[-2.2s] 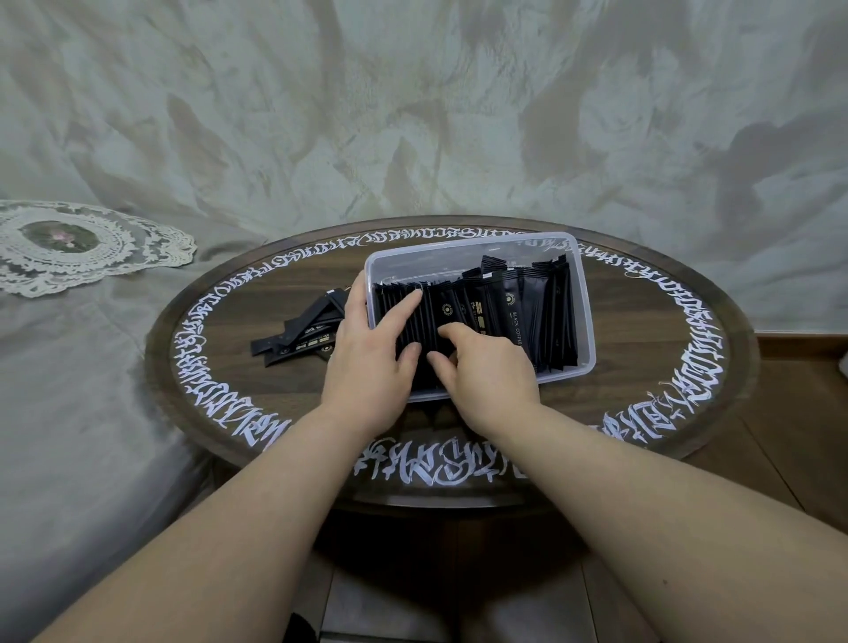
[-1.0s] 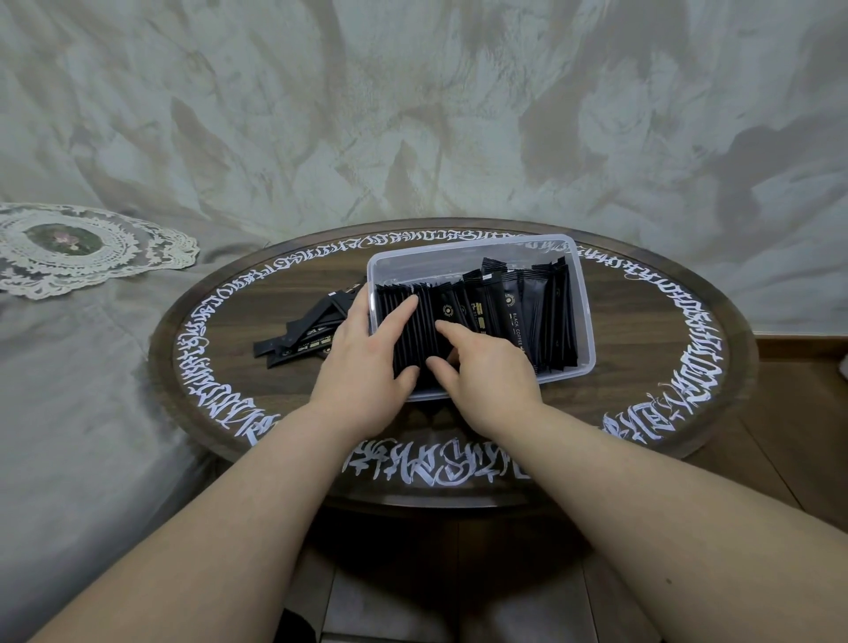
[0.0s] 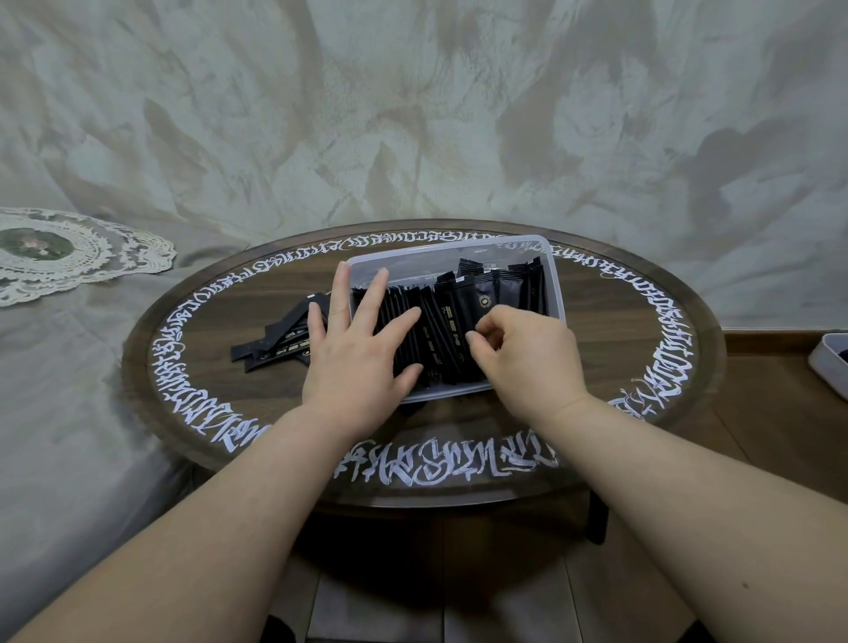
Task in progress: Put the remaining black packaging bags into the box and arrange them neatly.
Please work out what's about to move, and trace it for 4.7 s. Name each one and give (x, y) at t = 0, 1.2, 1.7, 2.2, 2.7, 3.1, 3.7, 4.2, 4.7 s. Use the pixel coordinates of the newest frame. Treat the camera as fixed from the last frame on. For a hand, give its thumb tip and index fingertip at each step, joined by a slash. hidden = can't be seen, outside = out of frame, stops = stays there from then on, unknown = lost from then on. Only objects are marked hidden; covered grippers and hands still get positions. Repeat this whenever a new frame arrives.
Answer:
left hand: (417, 367)/(413, 310) (417, 370)/(412, 309) (413, 372)/(401, 307) (420, 371)/(426, 325) (401, 385)/(418, 338) (403, 377)/(410, 326) (410, 369)/(414, 304) (408, 372)/(416, 315) (413, 370)/(409, 309)
right hand: (469, 326)/(475, 330) (426, 352)/(446, 340) (441, 342)/(444, 340) (468, 346)/(474, 344) (461, 348)/(475, 340) (452, 344)/(471, 341) (441, 344)/(452, 330) (451, 324)/(466, 314) (434, 350)/(448, 338)

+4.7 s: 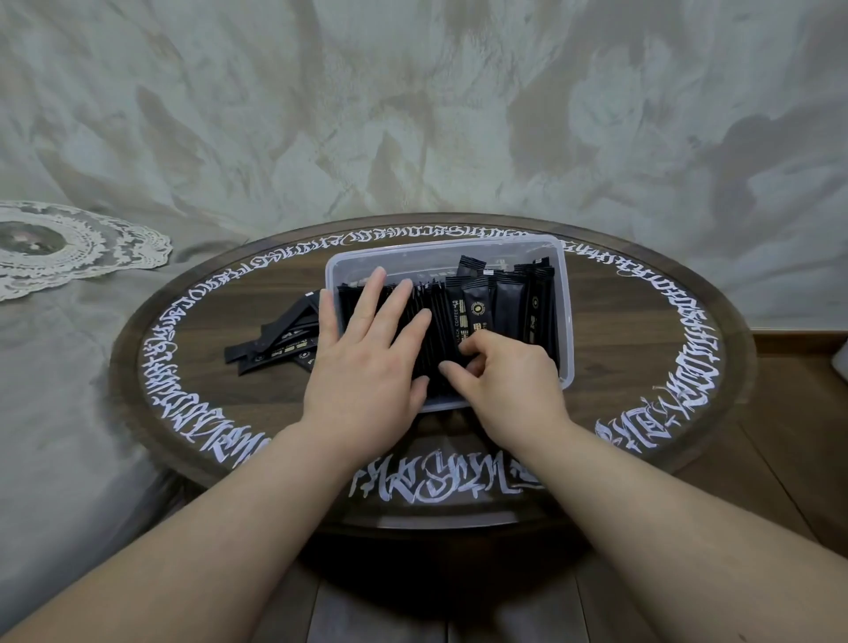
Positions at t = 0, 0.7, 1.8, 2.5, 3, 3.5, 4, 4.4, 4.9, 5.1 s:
clear plastic box: (448, 323) (448, 321) (442, 320) (440, 320) (442, 321) (442, 322) (442, 321) (442, 321) (433, 324) (432, 330)
left hand: (416, 376)/(413, 310) (437, 353)/(436, 277) (442, 353)/(447, 296) (450, 362)/(434, 284) (456, 367)/(443, 286) (455, 369)/(443, 288) (453, 367)/(434, 285) (449, 364)/(431, 282) (447, 372)/(421, 284) (447, 382)/(420, 291)
right hand: (440, 355)/(455, 342) (441, 358)/(454, 345) (457, 357)/(452, 343) (461, 342)/(478, 332) (460, 341)/(475, 317) (455, 338)/(472, 320) (451, 346)/(459, 329) (451, 337)/(454, 324) (447, 348)/(447, 323) (449, 354)/(446, 322)

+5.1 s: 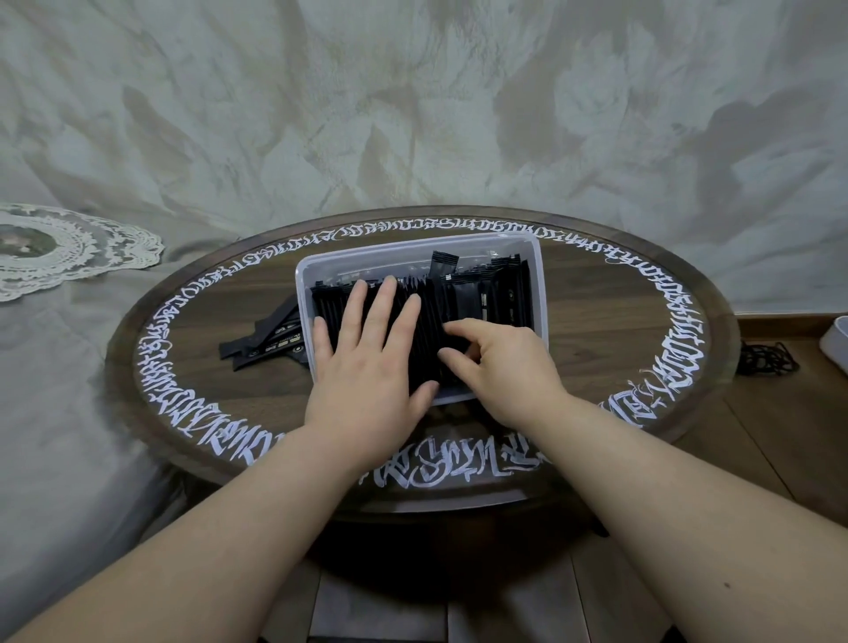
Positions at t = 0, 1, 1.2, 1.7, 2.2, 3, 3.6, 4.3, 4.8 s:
clear plastic box: (421, 320) (419, 312) (417, 310) (415, 308) (413, 329) stops
row of black packaging bags: (423, 326) (421, 319) (418, 321) (418, 321) (415, 341) stops
left hand: (437, 370)/(409, 282) (440, 324)/(435, 266) (441, 323)/(432, 264) (450, 330)/(429, 265) (450, 348)/(425, 289) (450, 354)/(422, 287) (428, 336)/(419, 293) (434, 309)/(426, 262) (426, 297)/(429, 270)
right hand: (438, 343)/(435, 312) (453, 345)/(441, 316) (496, 316)/(504, 303) (533, 312)/(533, 309) (534, 336)/(536, 337) (455, 330)/(474, 321) (446, 342)/(457, 334) (454, 347)/(459, 340) (454, 346)/(461, 341)

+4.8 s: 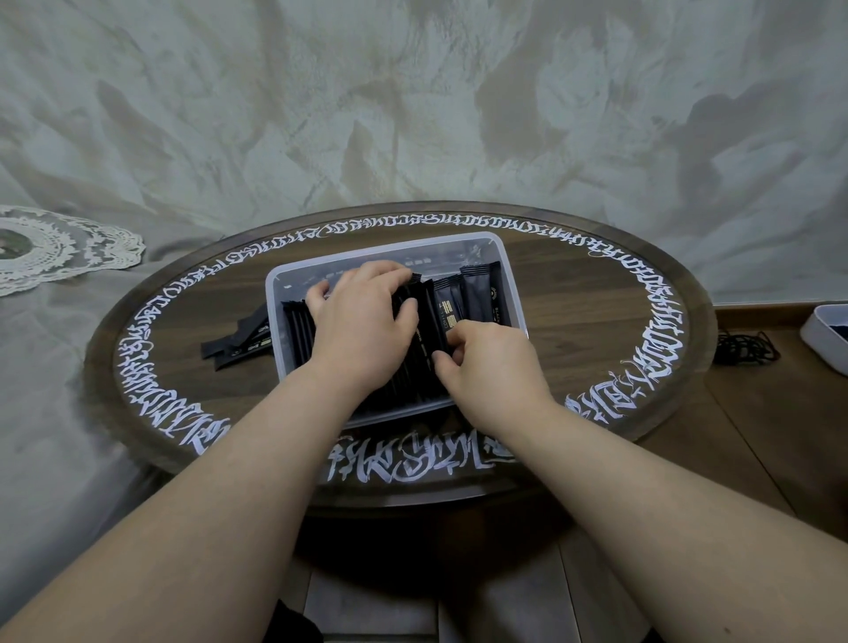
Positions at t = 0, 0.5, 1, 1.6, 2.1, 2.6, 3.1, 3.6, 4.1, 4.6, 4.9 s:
slim black packaging bag: hidden hidden hidden (442, 322) (433, 314) (432, 299) (476, 253) (464, 330) hidden hidden hidden
left hand: (407, 292)/(410, 265) (405, 300)/(408, 250) (423, 314)/(410, 259) (439, 341)/(412, 265) (443, 342)/(415, 265) (441, 347)/(416, 271) (441, 348)/(418, 275) (442, 354)/(419, 286) (401, 331)/(392, 262) (419, 346)/(397, 275) (425, 345)/(414, 287)
right hand: (434, 341)/(443, 336) (435, 328)/(449, 332) (439, 330)/(436, 321) (442, 273)/(430, 258) (433, 267)/(429, 275) (444, 261)/(446, 264) (510, 210)/(511, 213) (454, 294)/(455, 276) (418, 342)/(442, 318) (424, 353)/(430, 320) (426, 353)/(419, 322)

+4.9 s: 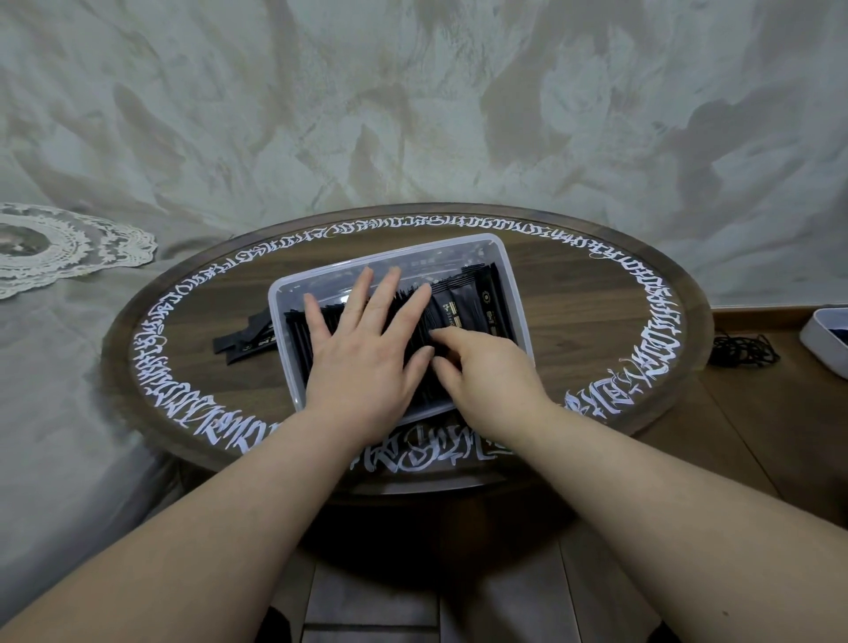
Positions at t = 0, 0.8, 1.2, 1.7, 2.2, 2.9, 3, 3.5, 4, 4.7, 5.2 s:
left hand: (431, 340)/(421, 285) (437, 358)/(420, 294) (437, 364)/(420, 299) (435, 364)/(416, 304) (434, 364)/(417, 304) (437, 323)/(419, 277) (439, 320)/(414, 283) (446, 301)/(421, 272) (437, 307)/(422, 277) (434, 310)/(428, 284) (428, 306)/(438, 300)
right hand: (432, 348)/(425, 319) (459, 321)/(475, 316) (452, 331)/(465, 318) (450, 337)/(446, 332) (445, 338)/(455, 307) (438, 354)/(430, 329) (447, 353)/(430, 331) (459, 352)/(438, 336) (462, 345)/(450, 314) stops

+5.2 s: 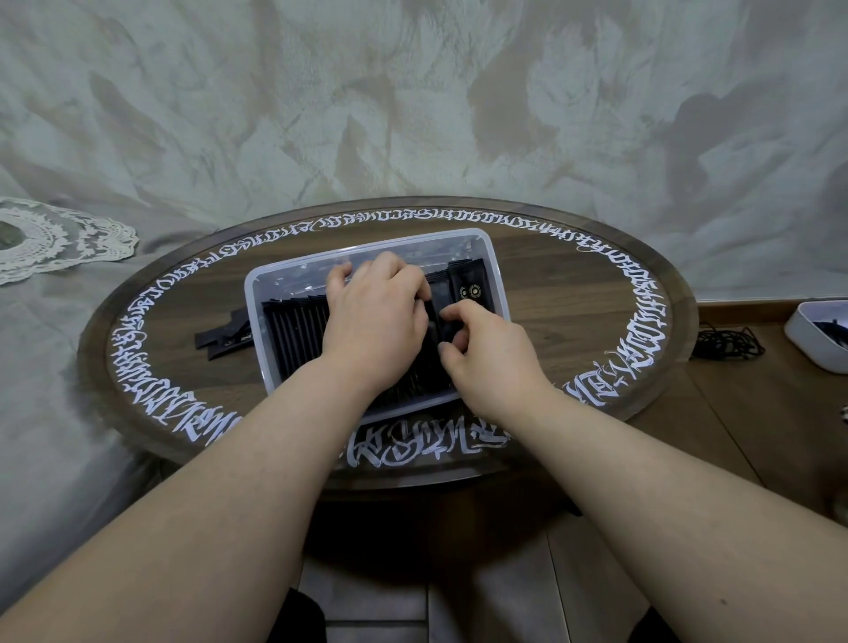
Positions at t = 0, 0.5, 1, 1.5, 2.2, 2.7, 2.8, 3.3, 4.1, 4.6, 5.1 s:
clear plastic box: (380, 329) (380, 328) (379, 328) (380, 328) (381, 329) (383, 326) (382, 326) (380, 334) (361, 335) stops
row of black packaging bags: (383, 338) (383, 337) (382, 337) (383, 337) (383, 338) (384, 335) (383, 336) (382, 342) (364, 343) stops
left hand: (411, 298)/(422, 293) (407, 303)/(411, 301) (409, 296)/(411, 292) (425, 317)/(420, 268) (431, 332)/(412, 287) (427, 331)/(409, 293) (431, 334)/(405, 286) (422, 340)/(407, 270) (403, 348)/(405, 282) (408, 356)/(405, 308) (405, 352)/(399, 291)
right hand: (441, 334)/(436, 304) (440, 340)/(431, 307) (433, 336)/(431, 325) (438, 336)/(433, 329) (440, 328)/(443, 332) (438, 331)/(437, 324) (437, 336)/(431, 317) (427, 356)/(429, 320) (418, 354)/(412, 318) (437, 336)/(430, 297) (432, 336)/(420, 287)

